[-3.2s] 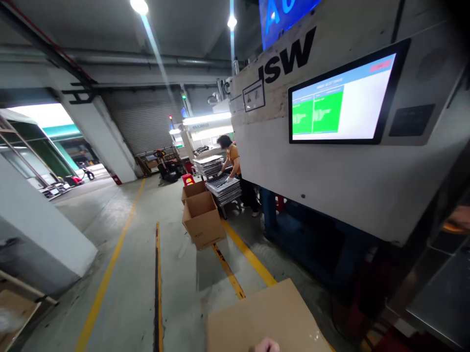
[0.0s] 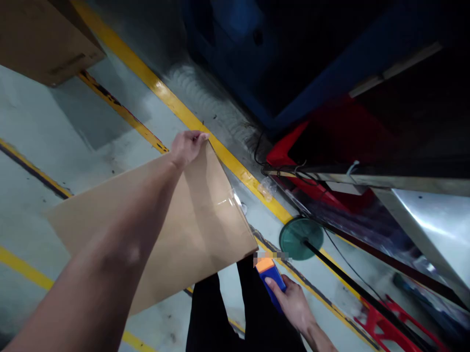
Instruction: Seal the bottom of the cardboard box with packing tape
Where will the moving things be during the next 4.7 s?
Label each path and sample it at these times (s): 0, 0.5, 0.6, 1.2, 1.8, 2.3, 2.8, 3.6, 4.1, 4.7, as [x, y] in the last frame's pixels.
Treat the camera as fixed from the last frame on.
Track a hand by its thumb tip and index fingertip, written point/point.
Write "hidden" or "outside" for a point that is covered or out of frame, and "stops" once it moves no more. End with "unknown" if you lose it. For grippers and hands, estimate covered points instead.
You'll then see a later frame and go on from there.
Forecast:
taped cardboard box: [173, 230] [180, 224] [180, 224] [180, 226] [173, 232] [163, 234] [162, 229] [182, 208] [189, 206] [190, 206]
blue and orange tape dispenser: [270, 277] [271, 283] [270, 282] [267, 265] [269, 278] [209, 250] stops
left hand: [206, 133]/[204, 136] [204, 132]/[193, 136] unknown
right hand: [269, 275]/[272, 283] [271, 281]/[278, 296] [271, 281]/[279, 297] [264, 261]/[270, 273] [264, 290]/[269, 285] [193, 280]/[205, 258] [236, 227]/[242, 210] [270, 249]/[271, 248] [259, 238]/[254, 240] [249, 238]/[258, 234]

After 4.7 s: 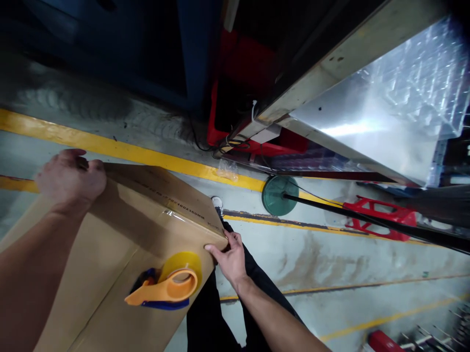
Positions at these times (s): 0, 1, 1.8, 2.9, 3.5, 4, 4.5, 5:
taped cardboard box: [121, 254] [120, 281] [70, 351] stops
blue and orange tape dispenser: [167, 284] [171, 284] outside outside outside outside outside outside
left hand: [96, 162]/[82, 153] [4, 156]/[17, 156] unknown
right hand: [210, 242]/[223, 230] [160, 323]/[174, 287] outside outside outside outside outside outside

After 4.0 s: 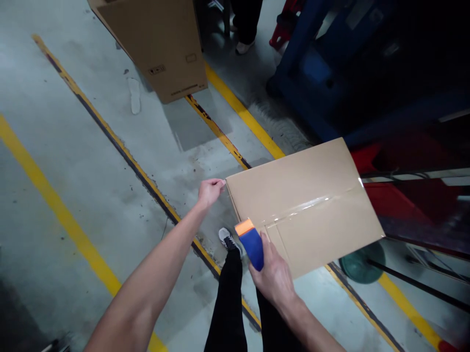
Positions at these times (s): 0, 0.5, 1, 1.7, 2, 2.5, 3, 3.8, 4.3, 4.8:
blue and orange tape dispenser: [250, 243] [247, 244] [245, 242] [243, 233] [243, 235] [254, 264] [275, 319] [269, 316] [311, 315] [309, 244]
right hand: [253, 260]/[262, 232] [249, 259]/[256, 233] [244, 254]/[253, 232] [242, 245]/[248, 224] [243, 247]/[249, 225] [254, 279]/[262, 255] [279, 339]/[283, 310] [274, 334]/[279, 308] [304, 324]/[319, 311] [293, 264]/[302, 250]

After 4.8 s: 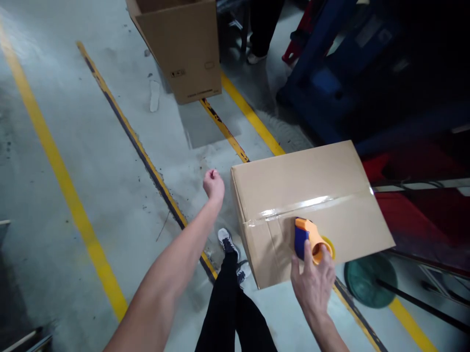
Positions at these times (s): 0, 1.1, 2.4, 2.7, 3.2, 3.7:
taped cardboard box: [308, 208] [301, 201] stops
right hand: [294, 255]/[303, 241] [242, 224]/[251, 209] [249, 304]/[262, 270] [257, 294]/[259, 275] [258, 287]/[257, 277] [256, 282]/[258, 276]

